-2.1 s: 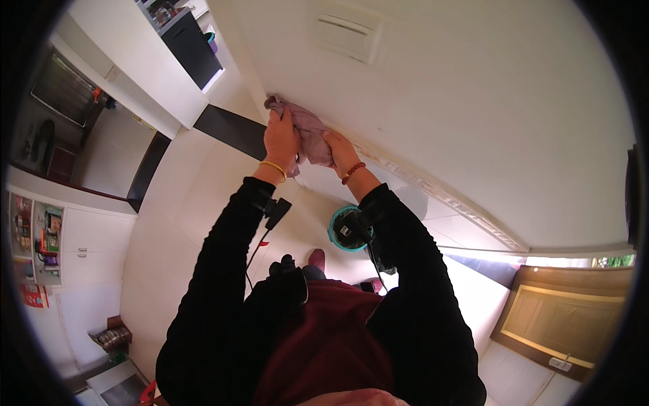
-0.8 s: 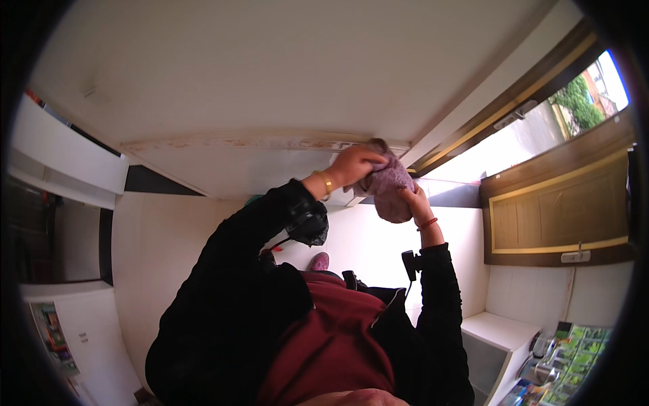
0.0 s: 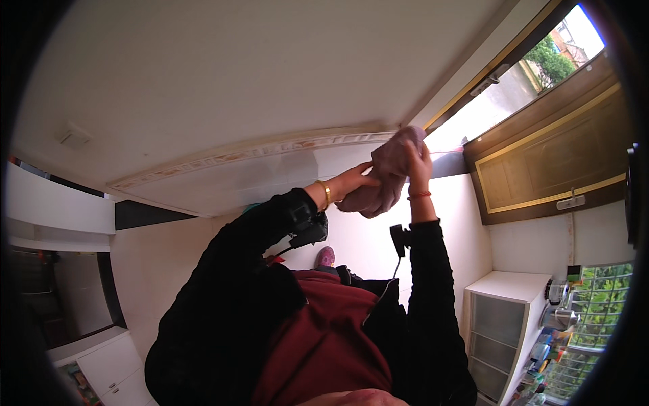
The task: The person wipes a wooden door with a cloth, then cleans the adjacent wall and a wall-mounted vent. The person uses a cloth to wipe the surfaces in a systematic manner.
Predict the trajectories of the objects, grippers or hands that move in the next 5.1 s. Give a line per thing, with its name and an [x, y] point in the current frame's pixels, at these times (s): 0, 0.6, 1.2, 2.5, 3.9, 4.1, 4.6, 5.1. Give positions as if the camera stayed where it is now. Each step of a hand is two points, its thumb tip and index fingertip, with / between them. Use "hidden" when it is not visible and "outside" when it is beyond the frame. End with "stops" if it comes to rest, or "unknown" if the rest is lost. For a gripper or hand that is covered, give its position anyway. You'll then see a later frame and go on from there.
pinkish-purple cloth: [386, 173] [329, 194] [383, 170] [328, 182] [391, 163] [400, 158] [388, 183] [397, 160]
left hand: [378, 181]/[379, 165] [341, 188]/[349, 185] [382, 184]/[388, 181] [285, 190]/[286, 174] [378, 141]/[387, 125] [388, 144]/[395, 114] [378, 166]/[386, 141] [391, 145]/[400, 119]
right hand: [405, 144]/[410, 138] [335, 148]/[337, 137] [390, 144]/[395, 138] [375, 165]/[365, 159] [397, 161]/[397, 154] [406, 156]/[405, 148] [396, 178]/[394, 172] [397, 159]/[395, 153]

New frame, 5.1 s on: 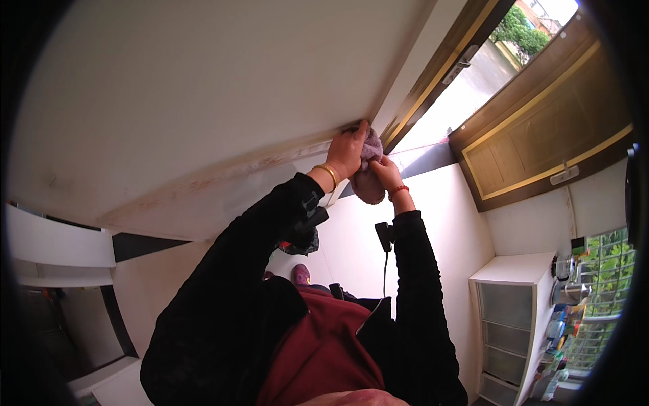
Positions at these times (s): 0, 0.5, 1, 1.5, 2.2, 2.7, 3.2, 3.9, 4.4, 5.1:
pinkish-purple cloth: [369, 162] [399, 109] [367, 153] [361, 124] [241, 171] [275, 209] [351, 154] [163, 210] [276, 199] [265, 242]
left hand: [359, 148]/[364, 120] [368, 140]/[377, 107] [352, 162]/[354, 136] [358, 149]/[358, 119] [233, 200]/[231, 182] [234, 198]/[234, 190] [265, 215]/[269, 209] [188, 254]/[192, 247] [196, 254]/[201, 242] [257, 203]/[262, 207]
right hand: [369, 161]/[368, 156] [416, 107]/[421, 93] [377, 141]/[382, 133] [375, 120]/[376, 111] [250, 170]/[262, 148] [299, 181]/[302, 179] [345, 142]/[361, 137] [159, 218]/[166, 209] [273, 182]/[279, 172] [270, 228]/[266, 217]

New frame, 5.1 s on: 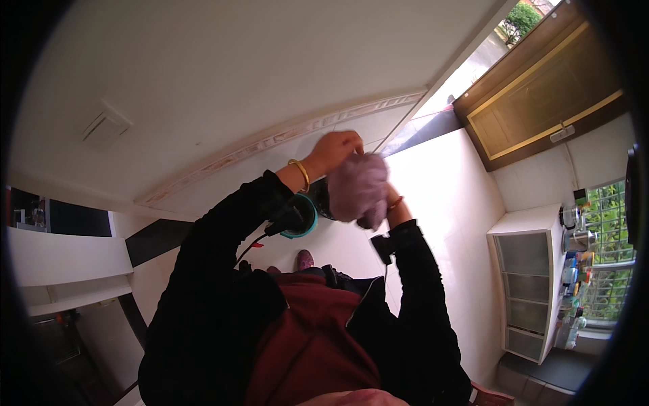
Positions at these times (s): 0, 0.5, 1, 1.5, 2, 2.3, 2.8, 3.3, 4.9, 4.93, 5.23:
pinkish-purple cloth: [358, 189] [432, 111] [397, 109] [372, 117] [378, 117] [297, 142] [172, 197] [227, 181] [137, 194] [136, 198] [171, 218]
left hand: [359, 146]/[360, 152] [334, 139]/[337, 142] [296, 175]/[299, 180] [311, 208]/[309, 210] [267, 217]/[269, 218] [224, 229]/[227, 229] [149, 207]/[145, 189] [145, 200]/[142, 184] [149, 201]/[150, 180] [150, 202]/[151, 180] [153, 213]/[153, 189]
right hand: [357, 177]/[347, 168] [448, 100]/[434, 94] [406, 94]/[405, 96] [382, 105]/[380, 105] [377, 95]/[379, 95] [291, 124]/[299, 113] [164, 187]/[175, 189] [227, 153]/[227, 152] [126, 188]/[133, 177] [122, 189]/[127, 178] [159, 199]/[163, 194]

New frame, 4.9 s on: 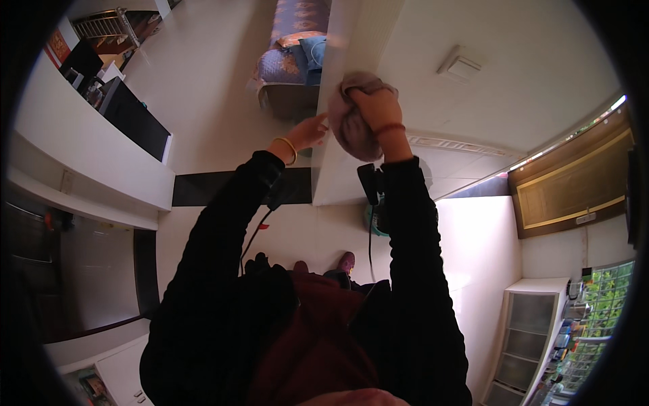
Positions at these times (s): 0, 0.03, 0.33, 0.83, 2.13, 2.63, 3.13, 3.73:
pinkish-purple cloth: [354, 117] [353, 119] [340, 161] [339, 155] [326, 154] [321, 100] [336, 134] [337, 132]
left hand: [322, 134]/[327, 117] [321, 135]/[327, 118] [317, 148]/[326, 126] [328, 169]/[324, 165] [317, 174]/[311, 166] [298, 186]/[291, 178] [268, 206]/[263, 194] [246, 219]/[245, 206]
right hand: [353, 104]/[354, 101] [349, 102]/[350, 98] [341, 138]/[339, 136] [341, 132]/[337, 129] [327, 133]/[329, 134] [330, 72]/[327, 71] [345, 102]/[339, 101] [346, 105]/[344, 106]

